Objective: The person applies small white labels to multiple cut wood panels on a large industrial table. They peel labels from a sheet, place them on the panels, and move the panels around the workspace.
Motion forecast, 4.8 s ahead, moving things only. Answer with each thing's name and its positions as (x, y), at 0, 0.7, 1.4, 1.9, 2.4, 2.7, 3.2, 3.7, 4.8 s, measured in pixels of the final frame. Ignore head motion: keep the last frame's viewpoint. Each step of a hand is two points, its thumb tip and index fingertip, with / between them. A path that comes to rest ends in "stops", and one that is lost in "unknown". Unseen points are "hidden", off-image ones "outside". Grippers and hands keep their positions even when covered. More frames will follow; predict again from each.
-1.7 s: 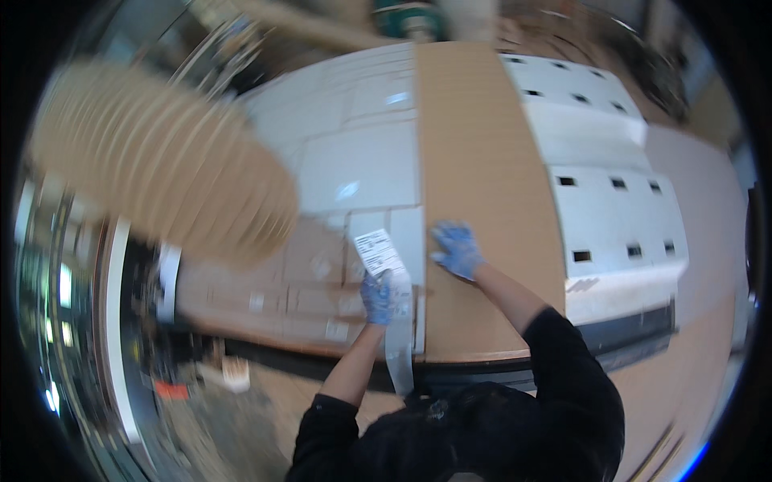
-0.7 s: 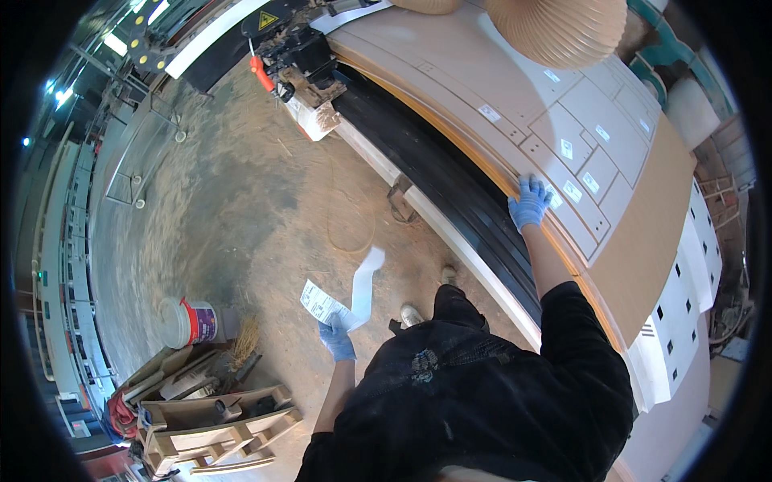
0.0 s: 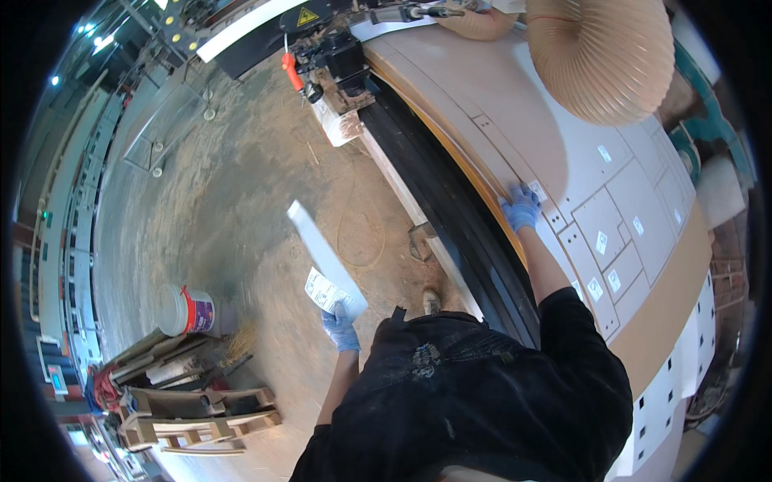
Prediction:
white label backing strip: (335, 289) (299, 265) (256, 249) (244, 234) (217, 232) (196, 194) (207, 137) (214, 114) (240, 53)
left hand: (337, 302)/(335, 296) (288, 266)/(288, 262) (253, 254)/(253, 252) (233, 243)/(231, 245) (205, 237)/(204, 240) (191, 192)/(190, 194) (206, 135)/(206, 138) (212, 112)/(211, 115) (239, 53)/(240, 55)
right hand: (503, 200)/(516, 186) (489, 174)/(502, 164) (349, 213)/(354, 205) (349, 176)/(357, 174) (272, 157)/(279, 156) (256, 149)/(263, 148) (262, 107)/(269, 107) (256, 95)/(262, 97) (279, 32)/(286, 32)

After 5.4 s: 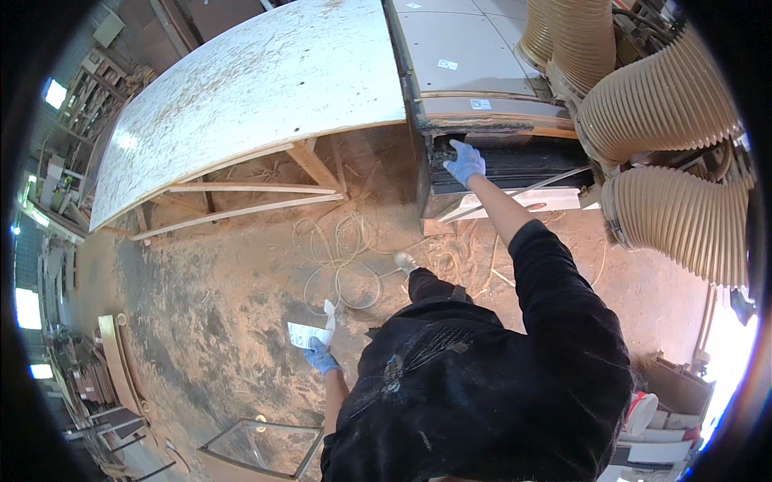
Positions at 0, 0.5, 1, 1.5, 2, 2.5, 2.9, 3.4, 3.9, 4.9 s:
white label backing strip: (312, 334) (310, 298) (309, 280) (308, 280) (309, 282) (312, 276) (314, 272) (320, 268) (323, 270) (327, 269)
thin wood offcut stick: (476, 94) (476, 94) (476, 94) (476, 94) (475, 99) (465, 99) (386, 102) (373, 106) (360, 110) (362, 120)
left hand: (314, 336)/(307, 334) (313, 299)/(304, 302) (311, 281)/(306, 284) (309, 280)/(302, 283) (311, 282)/(303, 286) (313, 277)/(305, 279) (317, 275)/(311, 277) (327, 273)/(322, 275) (328, 275)/(321, 276) (332, 275)/(330, 276)
right hand: (446, 164)/(454, 142) (448, 124)/(453, 99) (448, 121)/(451, 102) (480, 109)/(489, 99) (516, 110)/(530, 103) (499, 106)/(504, 105) (429, 108)/(431, 106) (419, 125)/(415, 118) (394, 122)/(393, 107) (412, 129)/(412, 125)

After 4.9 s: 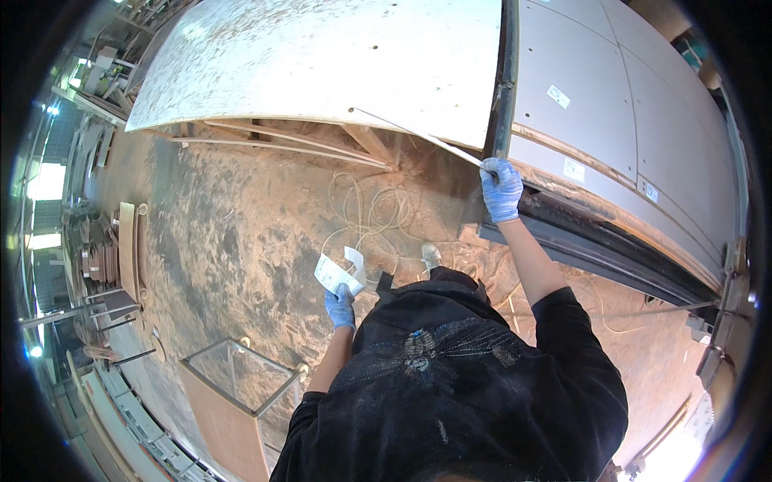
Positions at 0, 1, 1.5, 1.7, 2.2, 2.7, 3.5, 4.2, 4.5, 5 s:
white label backing strip: (340, 275) (337, 278) (341, 272) (348, 234) (334, 204) (259, 231) (269, 344) (205, 280) (183, 261) (157, 235)
thin wood offcut stick: (428, 139) (446, 204) (453, 237) hidden hidden hidden hidden hidden hidden hidden
long narrow grey panel: (621, 196) (631, 201) (634, 216) (604, 211) (554, 234) (473, 250) (264, 295) (200, 224) (188, 209) (145, 197)
left hand: (343, 283)/(341, 281) (337, 281)/(334, 278) (337, 273)/(334, 268) (342, 241)/(348, 228) (326, 213)/(336, 206) (254, 238)/(268, 229) (259, 345)/(258, 344) (195, 261)/(199, 262) (181, 226)/(185, 227) (158, 211)/(163, 212)
right hand: (486, 168)/(488, 166) (515, 166)/(524, 137) (477, 183)/(486, 150) (408, 190)/(414, 157) (416, 237)/(408, 197) (525, 263)/(531, 235) (307, 309)/(328, 287) (221, 236)/(238, 226) (205, 222)/(217, 216) (164, 209)/(175, 202)

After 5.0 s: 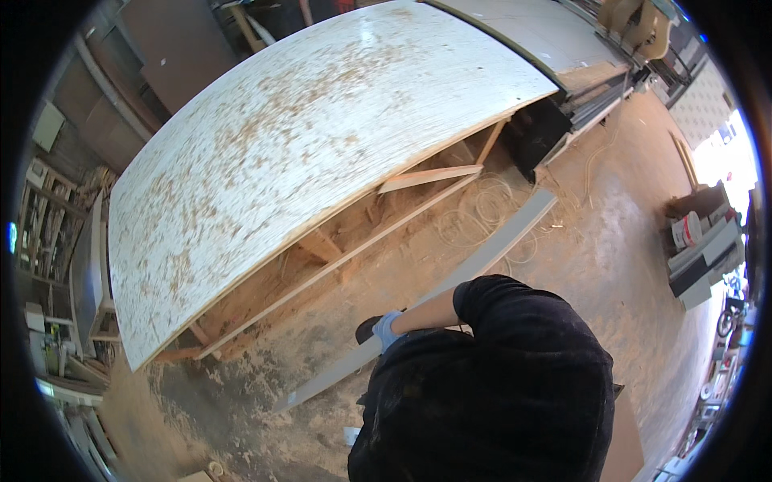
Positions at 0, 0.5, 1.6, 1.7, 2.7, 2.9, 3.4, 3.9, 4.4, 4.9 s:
white label backing strip: (352, 435) (288, 425) (190, 444) (180, 437) (121, 396) (107, 367) (85, 286) (82, 228) (100, 185) (126, 142)
long narrow grey panel: (416, 307) (228, 368) (128, 380) (118, 374) (94, 355) (88, 349) (81, 313) hidden hidden hidden
small white label: hidden hidden hidden hidden hidden hidden hidden (82, 223) (101, 179) (129, 137)
left hand: (323, 406)/(325, 406) (291, 423)/(293, 423) (188, 443)/(190, 444) (179, 437)/(181, 438) (122, 395)/(122, 395) (108, 368)/(108, 366) (85, 289)/(86, 287) (82, 233)/(84, 230) (101, 190)/(103, 187) (125, 146)/(129, 144)
right hand: (387, 352)/(385, 337) (266, 362)/(267, 341) (141, 378)/(142, 367) (134, 373)/(136, 364) (102, 332)/(102, 323) (122, 333)/(123, 324) (123, 286)/(128, 283) (83, 227)/(83, 221) (100, 180)/(101, 178) (125, 140)/(128, 137)

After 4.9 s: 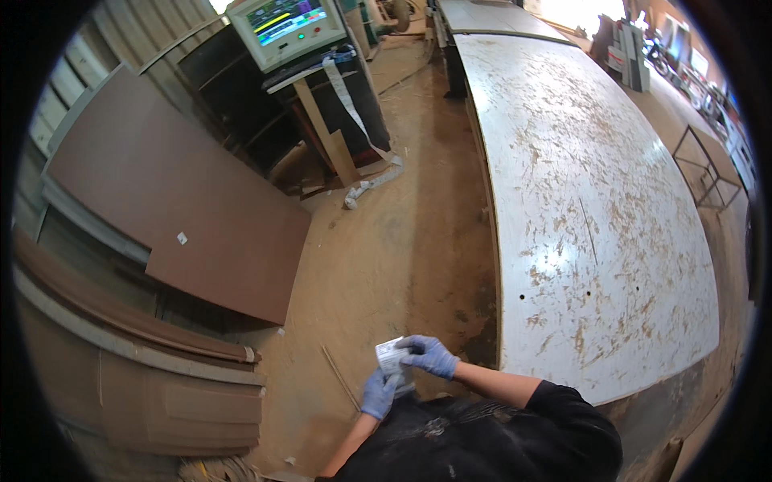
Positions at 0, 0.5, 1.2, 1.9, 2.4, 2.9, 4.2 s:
white label backing strip: (394, 364) (379, 254) (409, 131) (418, 66) (420, 40) (399, 27) (396, 9)
small white label: (390, 349) (383, 226) (445, 110) (419, 52) (419, 29) (400, 18) (409, 4)
left hand: (398, 376)/(395, 365) (383, 253)/(385, 248) (408, 123)/(411, 126) (422, 68)/(421, 72) (422, 43)/(422, 45) (401, 30)/(402, 31) (396, 8)/(397, 10)
right hand: (403, 357)/(398, 348) (397, 231)/(398, 230) (452, 114)/(449, 118) (423, 61)/(422, 55) (423, 36)/(422, 33) (402, 24)/(402, 23) (410, 7)/(412, 7)

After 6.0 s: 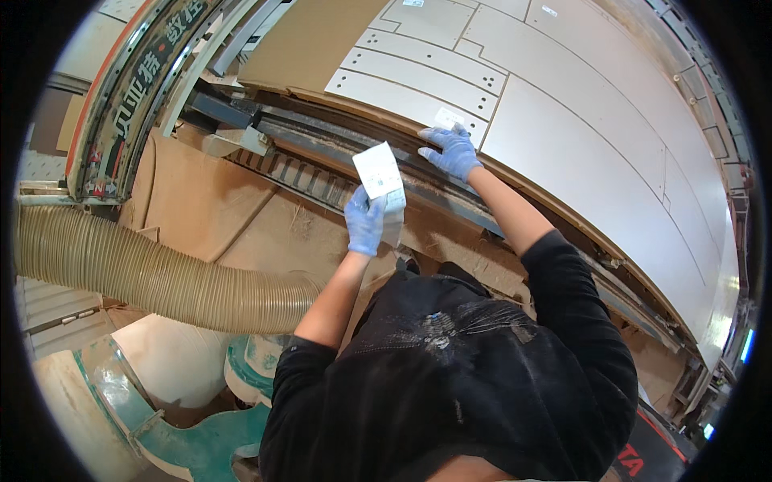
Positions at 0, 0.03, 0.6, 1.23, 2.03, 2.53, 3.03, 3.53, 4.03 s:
white label backing strip: (382, 183) (383, 181) (398, 179) (378, 168) (416, 151) (392, 163) (383, 153) (417, 159) (472, 213)
small white label: (382, 183) (384, 179) (421, 120) (422, 116) (460, 85) stops
small white label: hidden hidden hidden hidden (422, 128) (463, 51) (472, 80) (469, 54) (469, 54)
left hand: (382, 197)/(380, 188) (382, 191)/(380, 183) (396, 186)/(393, 180) (371, 162)/(370, 156) (415, 149)/(410, 142) (384, 160)/(383, 154) (363, 150)/(369, 141) (399, 156)/(409, 148) (457, 200)/(463, 193)
right hand: (424, 149)/(431, 131) (421, 151)/(424, 137) (432, 121)/(429, 116) (419, 131)/(413, 119) (424, 116)/(421, 112) (468, 55)/(469, 53) (456, 96)/(463, 77) (458, 189)/(451, 147) (493, 230)/(489, 223)

